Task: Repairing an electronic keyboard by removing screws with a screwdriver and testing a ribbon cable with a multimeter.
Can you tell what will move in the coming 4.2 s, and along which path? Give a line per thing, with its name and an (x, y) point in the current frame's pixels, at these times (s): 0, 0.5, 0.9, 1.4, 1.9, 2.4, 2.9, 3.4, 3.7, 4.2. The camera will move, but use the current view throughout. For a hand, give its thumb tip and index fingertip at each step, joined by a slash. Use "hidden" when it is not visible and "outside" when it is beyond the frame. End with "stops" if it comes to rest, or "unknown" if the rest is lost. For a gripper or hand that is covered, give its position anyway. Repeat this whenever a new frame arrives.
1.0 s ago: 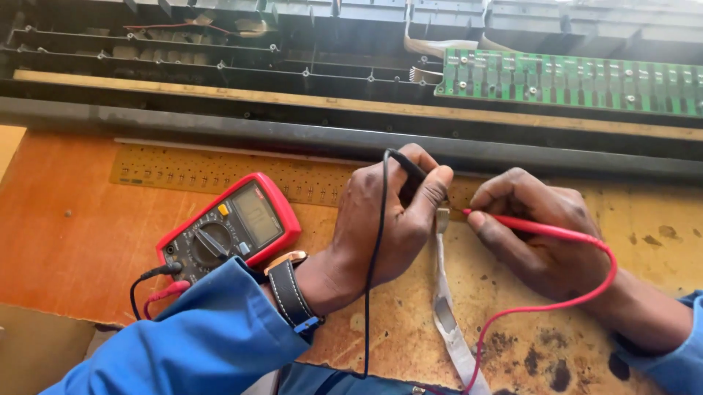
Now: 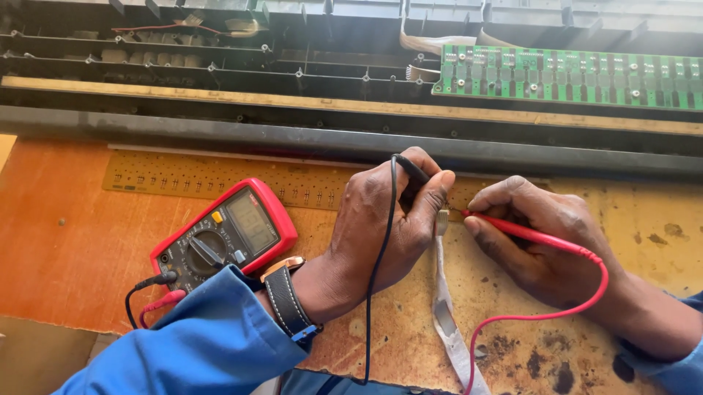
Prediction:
black multimeter probe: (415, 172) (417, 173) (417, 174) (408, 170) (412, 172) (415, 171) (413, 174) (384, 162) (400, 170) (423, 185)
red multimeter probe: (527, 234) (524, 236) (523, 234) (530, 234) (527, 233) (524, 233) (522, 234) (490, 260) (508, 262) (558, 226)
long brown circuit board: (322, 187) (322, 187) (322, 187) (322, 187) (322, 187) (322, 187) (322, 187) (311, 188) (329, 193) (343, 193)
grey ribbon cable: (444, 311) (444, 311) (444, 311) (444, 311) (444, 311) (444, 311) (444, 311) (441, 313) (456, 320) (480, 326)
left hand: (447, 175)/(436, 192) (448, 178)/(437, 195) (449, 179)/(435, 198) (438, 172)/(425, 191) (441, 175)/(431, 191) (445, 174)/(432, 195) (443, 178)/(430, 197) (420, 155)/(406, 187) (430, 168)/(418, 187) (460, 188)/(450, 208)
right hand: (471, 226)/(474, 212) (467, 228)/(472, 214) (467, 228)/(471, 215) (474, 227)/(474, 213) (471, 228)/(473, 212) (468, 229)/(470, 213) (467, 229)/(469, 215) (447, 257)/(436, 225) (462, 257)/(451, 227) (500, 234)/(496, 222)

